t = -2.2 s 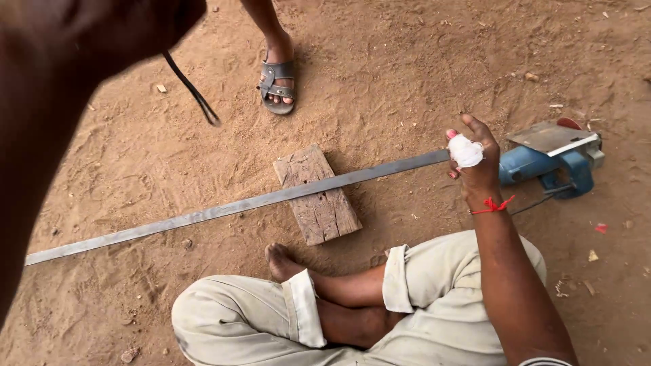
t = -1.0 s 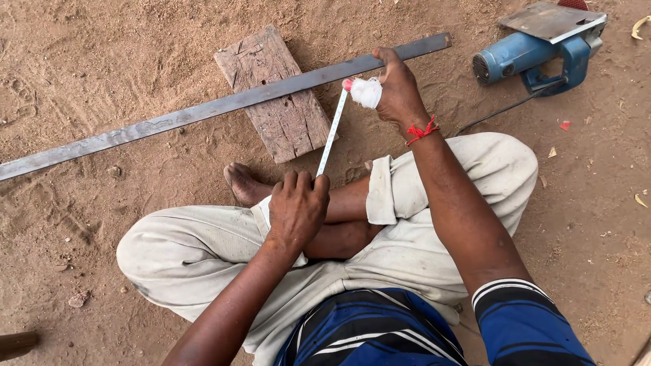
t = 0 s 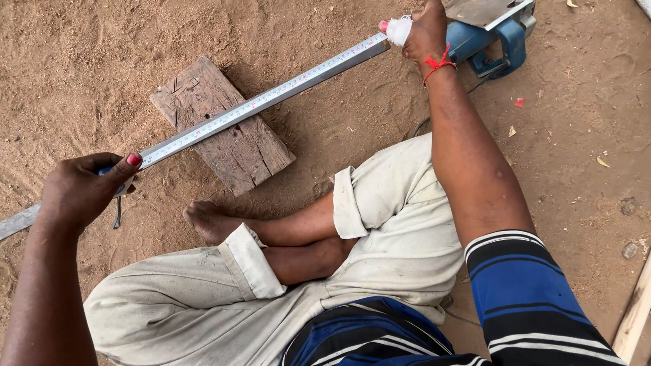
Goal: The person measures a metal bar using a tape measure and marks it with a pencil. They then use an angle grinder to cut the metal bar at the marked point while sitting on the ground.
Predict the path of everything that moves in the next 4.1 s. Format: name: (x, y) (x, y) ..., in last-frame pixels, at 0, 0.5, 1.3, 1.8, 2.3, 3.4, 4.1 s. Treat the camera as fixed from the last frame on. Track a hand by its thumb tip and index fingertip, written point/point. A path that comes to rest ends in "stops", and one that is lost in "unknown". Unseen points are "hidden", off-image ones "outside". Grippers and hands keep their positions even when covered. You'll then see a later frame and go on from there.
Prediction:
tape measure: (239, 112) (256, 99) (266, 86) (271, 85) (265, 84) (265, 84) (266, 75)
small white chalk piece: hidden hidden (386, 53) (307, 94) (218, 140) (219, 150) (356, 14)
left hand: (146, 163)/(131, 167) (154, 144)/(140, 148) (194, 127)/(169, 128) (186, 126)/(166, 121) (191, 123)/(168, 119) (180, 120)/(175, 113) (196, 110)/(171, 109)
right hand: (381, 31)/(402, 1) (384, 34)/(408, 4) (395, 30)/(392, 31) (289, 126)/(292, 121) (224, 146)/(220, 134) (226, 141)/(221, 142) (361, 22)/(365, 13)

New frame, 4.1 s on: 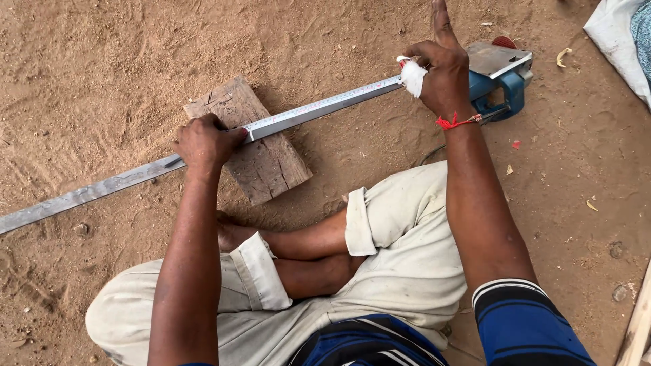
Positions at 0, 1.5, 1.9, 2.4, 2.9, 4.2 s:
tape measure: (310, 108) (297, 105) (265, 112) (267, 113) (306, 117) (295, 111)
small white chalk piece: (401, 59) (352, 102) (283, 61) (292, 66) (316, 14) (449, 102)
left hand: (246, 135)/(223, 134) (240, 127)/(217, 128) (242, 126)/(218, 126) (245, 126)/(219, 126) (256, 137)/(229, 141) (223, 140)/(197, 140)
right hand: (405, 66)/(409, 58) (366, 89)/(366, 100) (301, 52)/(294, 61) (306, 55)/(299, 54) (324, 6)/(322, 12) (456, 116)/(462, 107)

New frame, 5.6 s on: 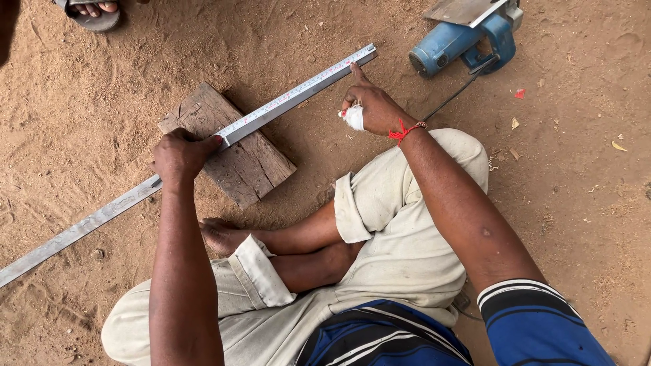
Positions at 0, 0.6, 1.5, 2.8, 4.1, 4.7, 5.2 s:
right hand: (346, 117)/(350, 108) (351, 126)/(352, 113) (351, 120)/(355, 107) (359, 111)/(357, 100) (389, 114)/(369, 106) (380, 105)/(375, 100) (380, 115)/(378, 116)

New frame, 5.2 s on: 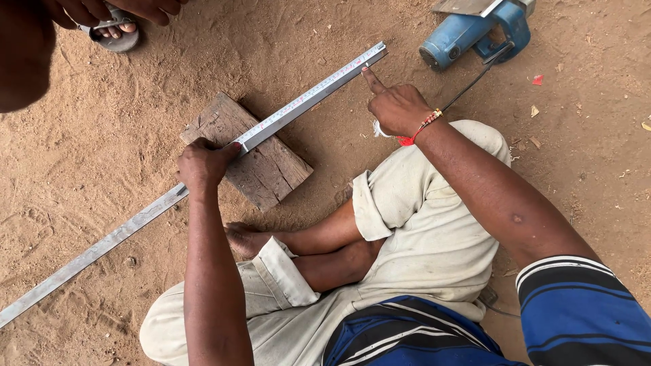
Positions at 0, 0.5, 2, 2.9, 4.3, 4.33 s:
tape measure: (302, 98) (301, 97) (299, 104) (321, 96) stops
small white chalk piece: hidden hidden hidden (320, 176) (263, 189) (264, 189)
left hand: (241, 148)/(219, 154) (240, 147)/(218, 154) (239, 153)/(215, 157) (253, 147)/(229, 150) (259, 140)/(235, 144) (259, 140)/(235, 144)
right hand: (389, 116)/(387, 117) (389, 116)/(382, 118) (396, 91)/(387, 90) (326, 174)/(328, 170) (266, 191)/(269, 184) (266, 191)/(269, 184)

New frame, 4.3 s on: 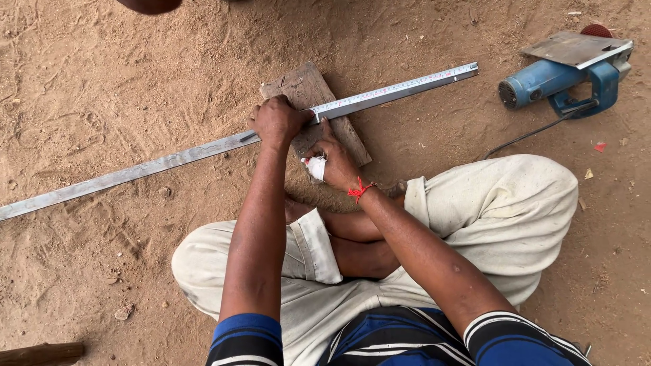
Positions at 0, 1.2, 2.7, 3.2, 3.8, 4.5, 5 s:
tape measure: (384, 90) (382, 82) (361, 81) (368, 88) (368, 88) (356, 83) (341, 100)
small white chalk piece: (304, 161) (305, 157) (471, 60) (497, 46) (486, 53) (465, 43) (463, 45)
left hand: (314, 114)/(289, 111) (310, 108)/(285, 107) (289, 111)/(266, 108) (293, 115)/(269, 113) (294, 115)/(271, 112) (275, 116)/(259, 115) (266, 127)/(248, 125)
right hand: (306, 163)/(311, 157) (307, 159)/(312, 154) (469, 66)/(476, 58) (504, 42)/(507, 40) (488, 52)/(489, 48) (456, 46)/(459, 42) (459, 48)/(463, 41)

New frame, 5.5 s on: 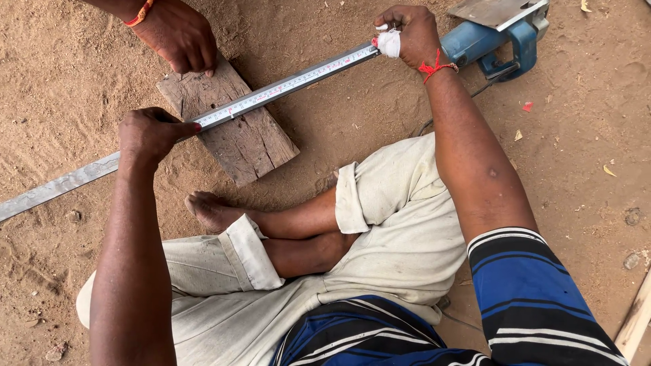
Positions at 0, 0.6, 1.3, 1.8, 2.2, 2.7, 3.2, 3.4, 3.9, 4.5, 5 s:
tape measure: (280, 89) (286, 85) (296, 88) (297, 83) (293, 80) (303, 85) (303, 82) (303, 82) (298, 74) (303, 80) (304, 82)
left hand: (199, 133)/(179, 132) (208, 125)/(190, 124) (229, 120)/(199, 117) (231, 116)/(198, 112) (229, 113)/(199, 109) (238, 118)/(209, 115) (237, 115)/(212, 110) (238, 113)/(214, 109) (232, 108)/(210, 104) (237, 111)/(212, 108) (236, 113)/(213, 109)
right hand: (373, 39)/(378, 23) (379, 45)/(382, 23) (372, 48)/(379, 27) outside (510, 1)/(507, 4) (505, 0)/(503, 3) (501, 0)/(498, 3) outside/(496, 4) outside/(491, 2) (490, 8)/(487, 11) (492, 8)/(488, 9)

